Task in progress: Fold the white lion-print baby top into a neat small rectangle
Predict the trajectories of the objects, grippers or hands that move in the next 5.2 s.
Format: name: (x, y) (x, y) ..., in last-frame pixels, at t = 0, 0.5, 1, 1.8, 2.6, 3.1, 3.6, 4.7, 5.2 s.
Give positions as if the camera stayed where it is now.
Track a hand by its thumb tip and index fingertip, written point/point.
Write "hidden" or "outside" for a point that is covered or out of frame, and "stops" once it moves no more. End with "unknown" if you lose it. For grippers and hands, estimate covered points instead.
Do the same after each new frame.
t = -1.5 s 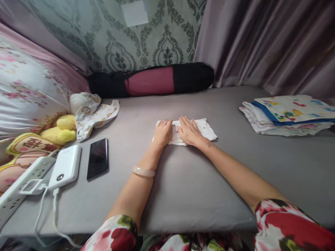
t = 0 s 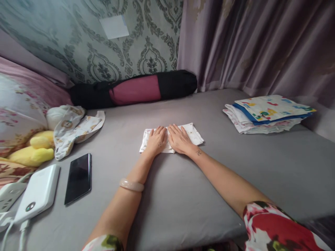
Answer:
folded white garment with tiny print: (171, 138) (171, 138) (171, 138) (171, 138) (171, 138) (170, 139) (178, 138) (292, 97) (284, 101)
left hand: (165, 135)/(167, 129) (166, 135)/(168, 130) (166, 136)/(165, 130) (161, 134)/(160, 130) (145, 134)/(142, 138) (152, 137)/(146, 139) (157, 126)/(151, 129) (260, 96)/(259, 99) (254, 101)/(252, 104)

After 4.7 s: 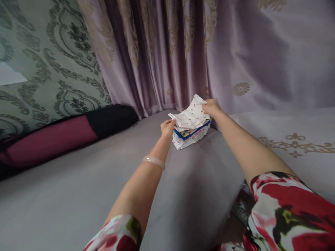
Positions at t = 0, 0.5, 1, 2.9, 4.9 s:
folded white garment with tiny print: (191, 117) (190, 119) (187, 122) hidden (169, 131)
left hand: (176, 120)/(176, 121) (176, 122)/(176, 125) (162, 139)/(163, 141) (91, 178)/(94, 176) unknown
right hand: (201, 106)/(202, 106) (202, 110)/(201, 109) (200, 115)/(202, 110) (154, 151)/(155, 139) (106, 191)/(111, 177)

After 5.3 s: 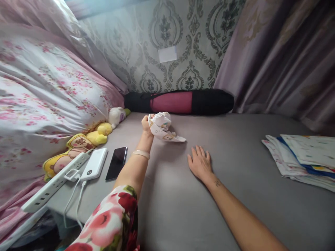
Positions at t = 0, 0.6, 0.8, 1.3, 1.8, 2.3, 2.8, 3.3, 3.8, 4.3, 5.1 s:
white lion-print baby top: (162, 127) (188, 148) (188, 148) (211, 147) (215, 151) (215, 152) (205, 153) (193, 145) (206, 119) (209, 129) (200, 137)
left hand: (150, 113)/(151, 119) (191, 116)/(192, 126) (184, 116)/(193, 123) (192, 131)/(194, 125) (187, 130)/(191, 124) (199, 129)/(198, 124) (179, 131)/(179, 128) (156, 105)/(155, 105) (169, 92)/(169, 93) unknown
right hand: (189, 155)/(192, 148) (207, 140)/(202, 138) (208, 137)/(206, 138) (238, 127)/(236, 129) (243, 135)/(242, 136) (246, 137)/(242, 135) (234, 138)/(232, 138) (245, 115)/(238, 114) (249, 91)/(247, 95) (247, 99)/(246, 103) (253, 104)/(249, 104)

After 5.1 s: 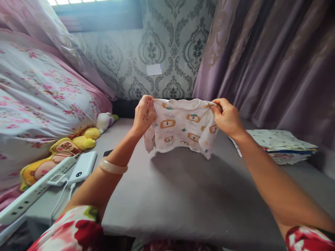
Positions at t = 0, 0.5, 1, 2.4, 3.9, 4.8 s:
white lion-print baby top: (181, 127) (182, 163) (180, 170) (178, 159) (178, 155) (179, 156)
left hand: (152, 102)/(155, 102) (150, 117)/(153, 118) (160, 137)/(161, 138) (168, 133)/(166, 133) (133, 137)/(133, 135) (165, 136)/(166, 137)
right hand: (210, 104)/(210, 105) (204, 119)/(204, 122) (194, 141)/(192, 141) (185, 133)/(186, 133) (224, 145)/(227, 144) (202, 147)/(203, 151)

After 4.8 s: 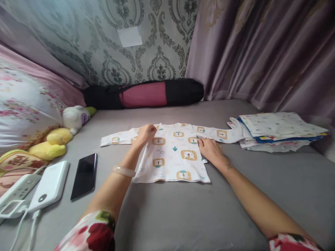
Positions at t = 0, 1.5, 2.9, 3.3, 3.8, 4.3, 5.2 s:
left hand: (155, 130)/(156, 132) (161, 128)/(159, 129) (150, 162)/(143, 166) (150, 150)/(146, 141) (142, 154)/(143, 149) (179, 163)/(183, 155) (190, 166)/(173, 146)
right hand: (200, 141)/(200, 144) (198, 145)/(199, 149) (203, 165)/(204, 168) (203, 173)/(197, 169) (208, 178)/(203, 175) (182, 155)/(181, 145) (178, 123)/(177, 124)

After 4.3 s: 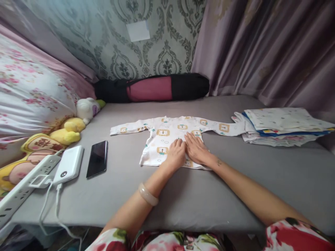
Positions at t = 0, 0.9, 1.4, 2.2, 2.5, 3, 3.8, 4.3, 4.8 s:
left hand: (182, 152)/(186, 146) (193, 155)/(177, 137) (177, 140)/(172, 135) (170, 139)/(161, 132) (170, 140)/(161, 132) (168, 149)/(167, 139) (195, 130)/(196, 128) (197, 126)/(197, 123) (197, 127)/(198, 123)
right hand: (185, 146)/(184, 137) (183, 117)/(182, 118) (176, 114)/(175, 115) (168, 117)/(164, 116) (169, 132)/(168, 124) (186, 141)/(184, 133) (211, 127)/(208, 127) (227, 134)/(227, 133) (228, 132)/(229, 131)

